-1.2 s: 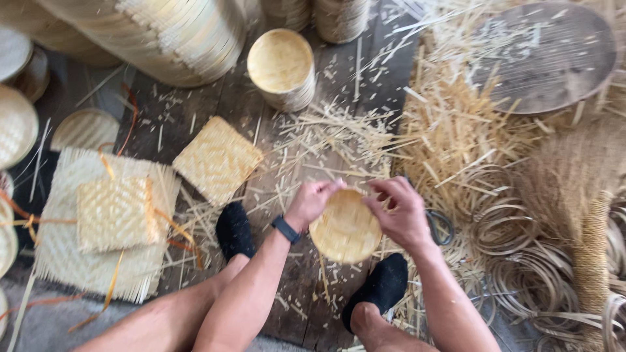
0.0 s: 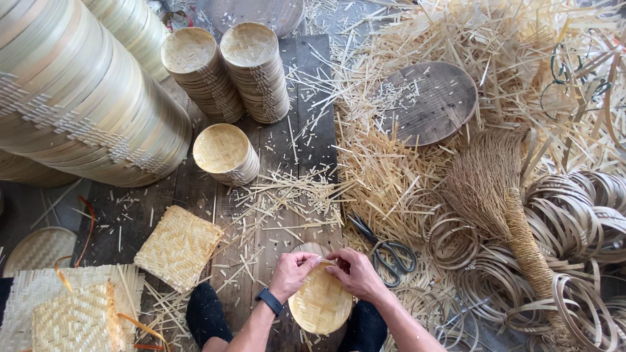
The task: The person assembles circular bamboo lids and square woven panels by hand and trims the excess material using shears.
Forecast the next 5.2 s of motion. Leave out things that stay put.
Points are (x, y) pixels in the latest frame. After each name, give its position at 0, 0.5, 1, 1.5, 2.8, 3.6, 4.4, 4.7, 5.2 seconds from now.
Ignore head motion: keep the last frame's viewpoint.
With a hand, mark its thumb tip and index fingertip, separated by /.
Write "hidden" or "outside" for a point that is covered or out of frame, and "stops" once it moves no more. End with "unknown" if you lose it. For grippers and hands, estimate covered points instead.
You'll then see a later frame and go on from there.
round woven bamboo lid: (320, 297) (327, 267) (328, 267) (323, 263) (324, 262) (321, 263) (324, 262) (322, 263) (317, 258)
left hand: (318, 258)/(319, 258) (299, 266)/(301, 259) (302, 263)/(301, 255) (297, 255)/(297, 249) (292, 253)/(289, 249) (294, 255)/(291, 255) (299, 270)/(296, 264) (298, 257)/(295, 253) (314, 288)/(321, 277)
right hand: (331, 267)/(334, 264) (350, 259)/(354, 260) (351, 268)/(353, 271) (340, 277)/(347, 280) (338, 278)/(347, 282) (336, 280)/(345, 285) (347, 269)/(352, 269) (344, 273)/(349, 274) (346, 287)/(350, 286)

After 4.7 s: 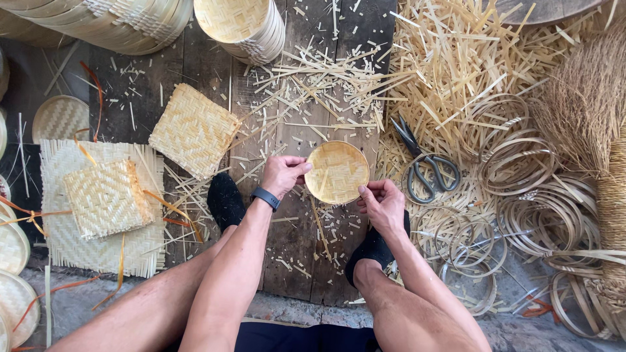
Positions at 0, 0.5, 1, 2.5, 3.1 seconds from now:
round woven bamboo lid: (336, 172) (331, 167) outside (240, 3) (240, 3)
square woven bamboo panel: (195, 130) (195, 130) (195, 130) (180, 119) (346, 177)
left hand: (309, 165)/(307, 159) (325, 200)/(334, 189) (240, 24)/(247, 22) (192, 139)/(193, 135) (335, 216)/(339, 197)
right hand: (361, 187)/(366, 187) (362, 201)/(366, 201) (361, 199)/(366, 200) (364, 201)/(370, 202) (367, 193)/(372, 190)

